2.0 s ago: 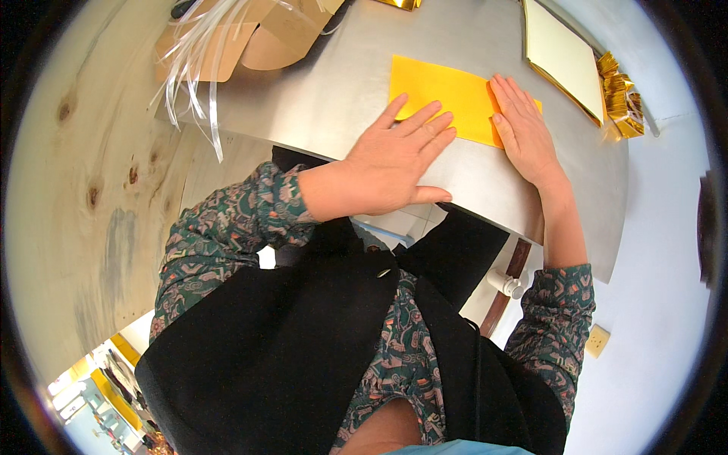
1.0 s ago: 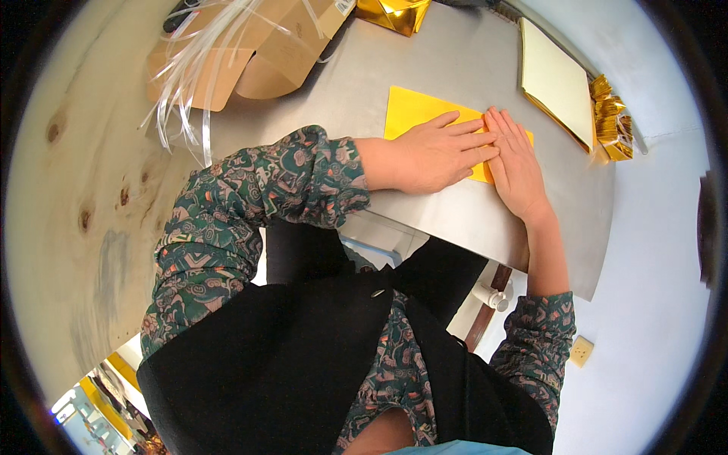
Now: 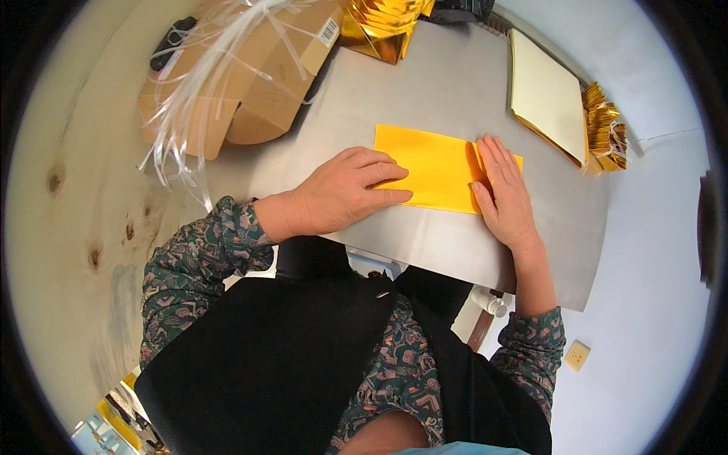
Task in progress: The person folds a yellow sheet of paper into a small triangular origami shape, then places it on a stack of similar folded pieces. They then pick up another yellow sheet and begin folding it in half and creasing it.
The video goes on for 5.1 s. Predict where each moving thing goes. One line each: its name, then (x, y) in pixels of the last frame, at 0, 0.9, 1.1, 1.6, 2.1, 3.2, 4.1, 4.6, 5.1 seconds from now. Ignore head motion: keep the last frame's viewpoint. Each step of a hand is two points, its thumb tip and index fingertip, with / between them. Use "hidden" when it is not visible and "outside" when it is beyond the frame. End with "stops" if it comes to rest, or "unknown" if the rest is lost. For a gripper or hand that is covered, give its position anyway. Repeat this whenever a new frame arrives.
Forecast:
yellow-gold foil paper sheet: (448, 169) (460, 206) (460, 188) (463, 194) (465, 196) (457, 193) (460, 193) (453, 193) (454, 189)
left hand: (379, 211)/(408, 191) (403, 157)/(408, 149) (409, 142)/(417, 127) (416, 187)/(433, 158) (412, 200)/(433, 156) (403, 199)/(423, 156) (475, 216)/(494, 177) (390, 181)/(417, 147) (381, 174)/(404, 139)
right hand: (476, 184)/(477, 145) (528, 225)/(529, 213) (522, 193)/(528, 180) (521, 200)/(531, 181) (521, 199)/(534, 180) (509, 208)/(514, 176) stops

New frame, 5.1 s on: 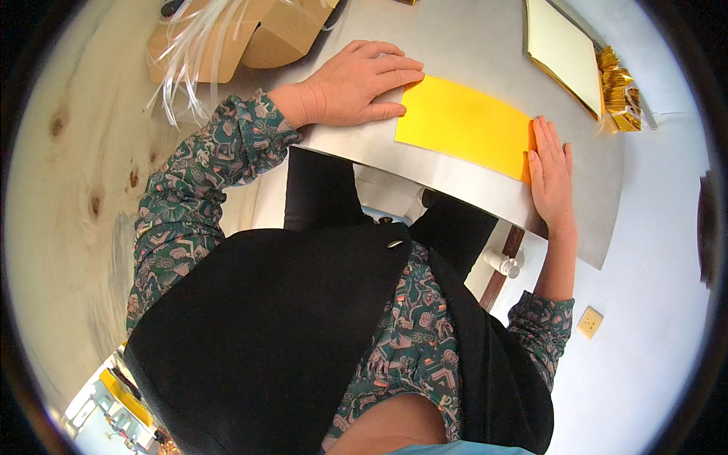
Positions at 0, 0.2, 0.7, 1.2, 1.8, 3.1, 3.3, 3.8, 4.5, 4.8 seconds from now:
yellow-gold foil paper sheet: (473, 125) (474, 126) (486, 147) stops
left hand: (397, 105)/(421, 72) (398, 107)/(419, 71) (407, 157)/(416, 115) (399, 156)/(413, 124) (411, 134)/(406, 124) (416, 209)/(450, 162) stops
right hand: (533, 151)/(536, 120) (533, 151)/(538, 121) (451, 197)/(455, 159) (464, 185)/(471, 175) (481, 159)/(485, 162) (485, 162)/(491, 168) (486, 162)/(492, 168) (483, 163)/(488, 168) stops

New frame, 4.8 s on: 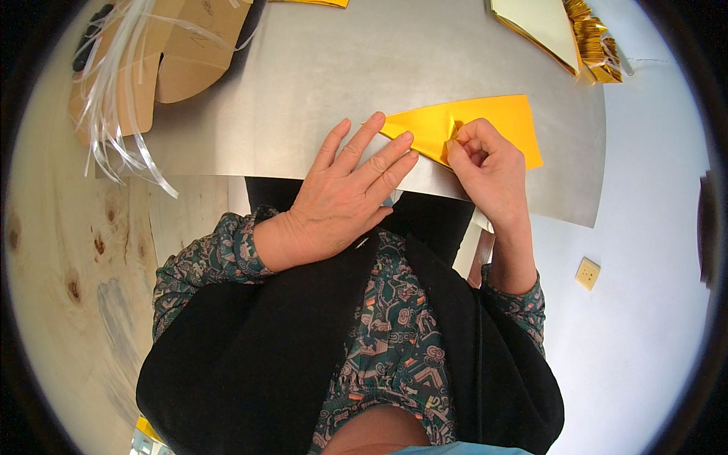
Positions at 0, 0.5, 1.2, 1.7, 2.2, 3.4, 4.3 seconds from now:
yellow-gold foil paper sheet: (463, 129) (462, 131) (457, 129) (455, 128) (454, 128) (422, 117) (426, 137)
left hand: (377, 210)/(415, 155) (386, 211)/(412, 148) (383, 195)/(406, 142) (383, 191)/(412, 148) (355, 176)/(357, 120) (455, 250)/(467, 239) (355, 173)/(358, 146)
right hand: (452, 146)/(462, 148) (442, 145)/(447, 131) (444, 203)/(444, 159) (450, 206)/(451, 164) (449, 200)/(452, 166) (440, 153)/(456, 112) (421, 181)/(433, 142)

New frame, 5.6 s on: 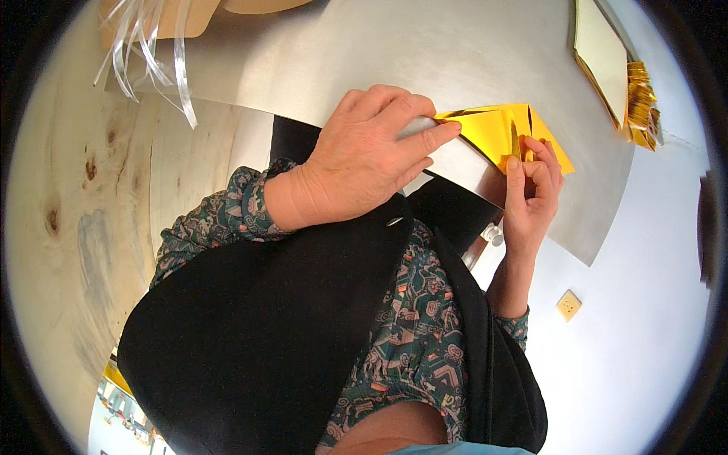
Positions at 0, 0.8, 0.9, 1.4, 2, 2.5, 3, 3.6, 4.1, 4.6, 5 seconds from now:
left hand: (420, 157)/(450, 127) (420, 161)/(455, 125) (418, 161)/(455, 124) (414, 161)/(442, 126) (411, 161)/(442, 124) (409, 160)/(440, 123) (405, 155)/(445, 122) (427, 169)/(459, 138) (454, 210)/(494, 163) (415, 190)/(465, 147) (388, 159)/(421, 108)

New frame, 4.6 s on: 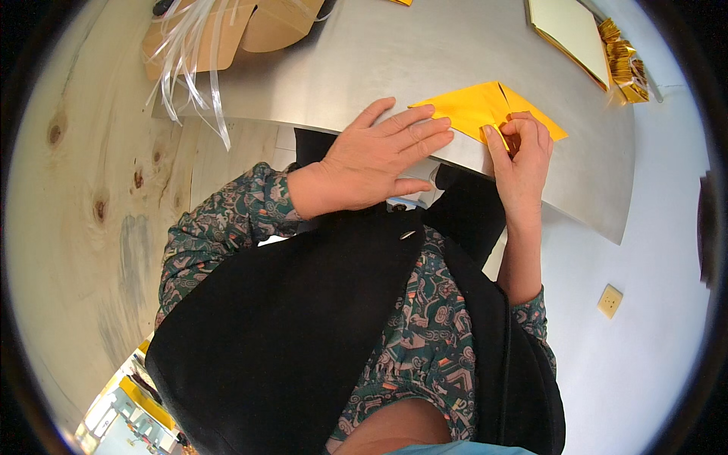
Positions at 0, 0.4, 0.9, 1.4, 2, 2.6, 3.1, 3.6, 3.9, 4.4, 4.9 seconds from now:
yellow-gold foil paper sheet: (489, 111) (488, 112) (489, 110) (491, 111) (492, 113) (492, 121) (501, 138) (496, 136) (494, 135) (488, 134) (495, 134)
left hand: (418, 185)/(450, 133) (386, 156)/(402, 106) (442, 176)/(469, 141) (420, 156)/(441, 129) (451, 179)/(472, 125) (441, 166)/(464, 132) (468, 112)/(476, 103) (484, 155)/(495, 120) (479, 161)/(491, 118) (483, 165)/(490, 119) (495, 166)/(500, 125)
right hand: (487, 131)/(507, 131) (486, 130)/(507, 130) (486, 130)/(506, 129) (487, 129)/(507, 129) (489, 136)/(508, 128) (495, 166)/(519, 136) (543, 151)/(543, 129) (516, 148)/(521, 127) (485, 187)/(494, 159) (542, 182)/(546, 163) (516, 128)/(507, 109)

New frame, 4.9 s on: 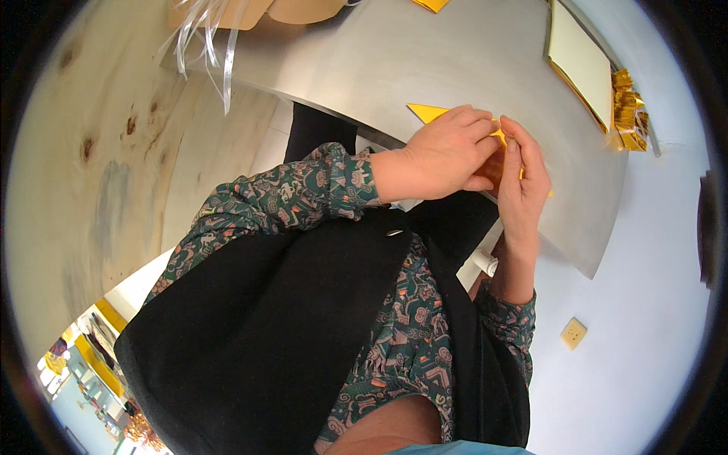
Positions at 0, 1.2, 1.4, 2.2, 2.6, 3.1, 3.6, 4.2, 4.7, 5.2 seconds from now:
yellow-gold foil paper sheet: (491, 148) (481, 153) (494, 149) (489, 152) (491, 147) (489, 148) (486, 169) (492, 172) (495, 178) (492, 184)
left hand: (485, 180)/(498, 141) (457, 121)/(459, 107) (493, 107)/(496, 89) (521, 88)/(517, 51) (518, 89)/(512, 54) (521, 91)/(515, 71) (521, 109)/(524, 100) (518, 117)/(525, 109) (523, 125)/(526, 116) (520, 120)/(523, 103)
right hand: (513, 146)/(508, 127) (492, 134)/(494, 115) (517, 139)/(523, 126) (508, 164)/(524, 150) (505, 159)/(521, 148) (509, 153)/(523, 144) (519, 135)/(546, 117) (524, 122)/(548, 108) (526, 132)/(544, 115) (523, 129)/(538, 117)

